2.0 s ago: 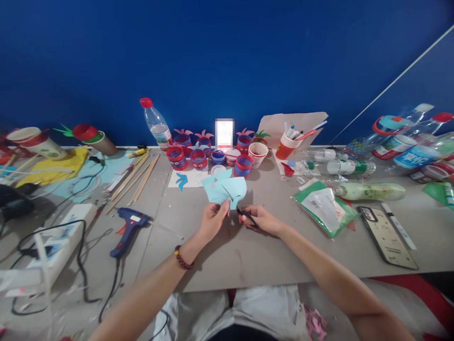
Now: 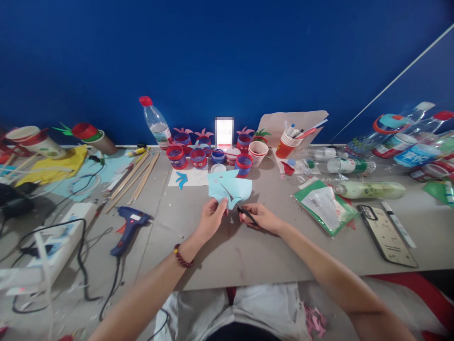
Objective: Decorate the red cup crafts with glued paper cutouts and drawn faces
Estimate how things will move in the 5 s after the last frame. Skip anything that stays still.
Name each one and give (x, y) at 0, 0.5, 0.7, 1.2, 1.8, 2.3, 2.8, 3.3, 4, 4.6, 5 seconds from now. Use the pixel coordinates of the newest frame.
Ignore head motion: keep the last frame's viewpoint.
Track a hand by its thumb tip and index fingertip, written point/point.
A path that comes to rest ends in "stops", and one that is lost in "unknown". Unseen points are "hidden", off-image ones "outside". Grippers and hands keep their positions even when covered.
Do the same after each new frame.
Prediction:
left hand: (230, 198)/(224, 213) (229, 197)/(223, 210) (229, 197)/(223, 211) (230, 198)/(223, 212) (229, 198)/(223, 211) (228, 198)/(222, 211) (228, 196)/(222, 209) (225, 194)/(221, 206) (218, 188)/(215, 202) (221, 191)/(217, 194) (218, 189)/(215, 197)

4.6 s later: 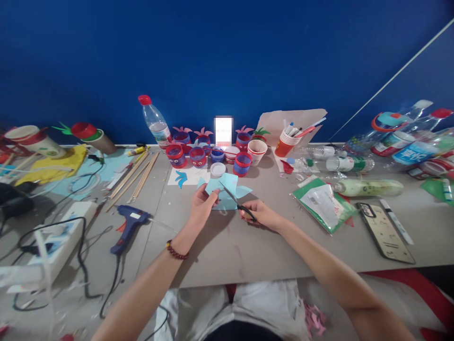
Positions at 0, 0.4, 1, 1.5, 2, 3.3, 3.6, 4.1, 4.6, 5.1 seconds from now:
left hand: (220, 190)/(216, 193) (217, 187)/(214, 195) (223, 189)/(219, 195) (222, 189)/(218, 195) (223, 189)/(220, 198) stops

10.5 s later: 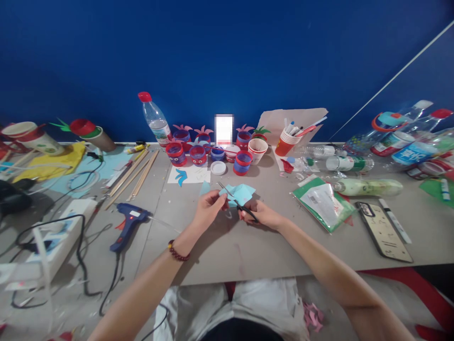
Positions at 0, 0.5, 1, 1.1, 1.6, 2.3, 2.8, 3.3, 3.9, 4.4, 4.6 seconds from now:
light blue paper sheet: (236, 193) (235, 195) (235, 195) (235, 195) (236, 195) (234, 187) (231, 182) stops
left hand: (230, 194)/(225, 207) (224, 191)/(222, 196) (227, 191)/(222, 197) (228, 192)/(223, 197) (229, 192)/(223, 196) (228, 193)/(223, 196) (230, 194)/(223, 197) (232, 196)/(224, 202) stops

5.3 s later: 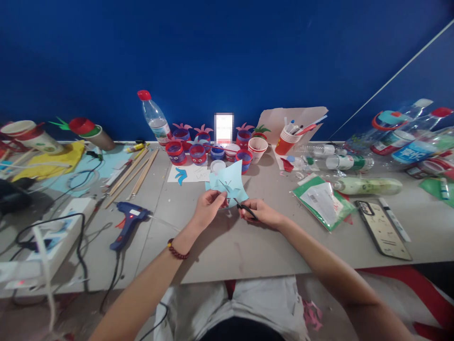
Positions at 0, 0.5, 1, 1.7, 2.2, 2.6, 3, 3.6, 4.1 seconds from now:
light blue paper sheet: (229, 180) (229, 180) (231, 184) (234, 186) (235, 190) stops
left hand: (230, 193)/(226, 204) (229, 193)/(225, 204) (230, 194)/(225, 205) (229, 194)/(223, 204) (224, 193)/(218, 204) (222, 194)/(216, 205) (224, 195)/(218, 206) (228, 195)/(222, 207) (228, 195)/(222, 206)

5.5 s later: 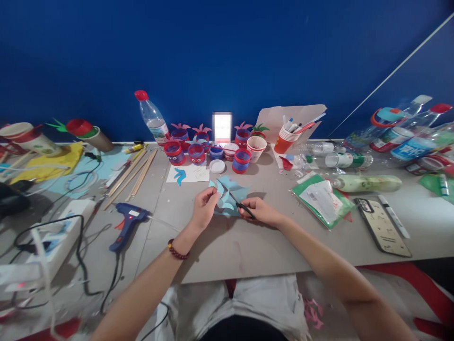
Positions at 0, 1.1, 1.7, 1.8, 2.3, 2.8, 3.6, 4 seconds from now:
light blue paper sheet: (231, 195) (230, 198) (228, 195) (228, 195) (237, 195) (277, 196) stops
black-handled scissors: (237, 203) (237, 202) (246, 193) (247, 189) (251, 194) (288, 201) (283, 191) (280, 193)
left hand: (221, 193)/(214, 203) (218, 193)/(212, 203) (220, 189)/(218, 196) (220, 188)/(220, 195) (221, 189)/(222, 194) (221, 190)/(222, 191) (214, 192)/(217, 192) (213, 190)/(213, 192)
right hand: (236, 214)/(245, 216) (236, 212)/(245, 214) (239, 198)/(241, 205) (240, 196)/(242, 202) (252, 201)/(257, 207) (290, 204)/(290, 207) (286, 196)/(291, 200) (287, 196)/(289, 198)

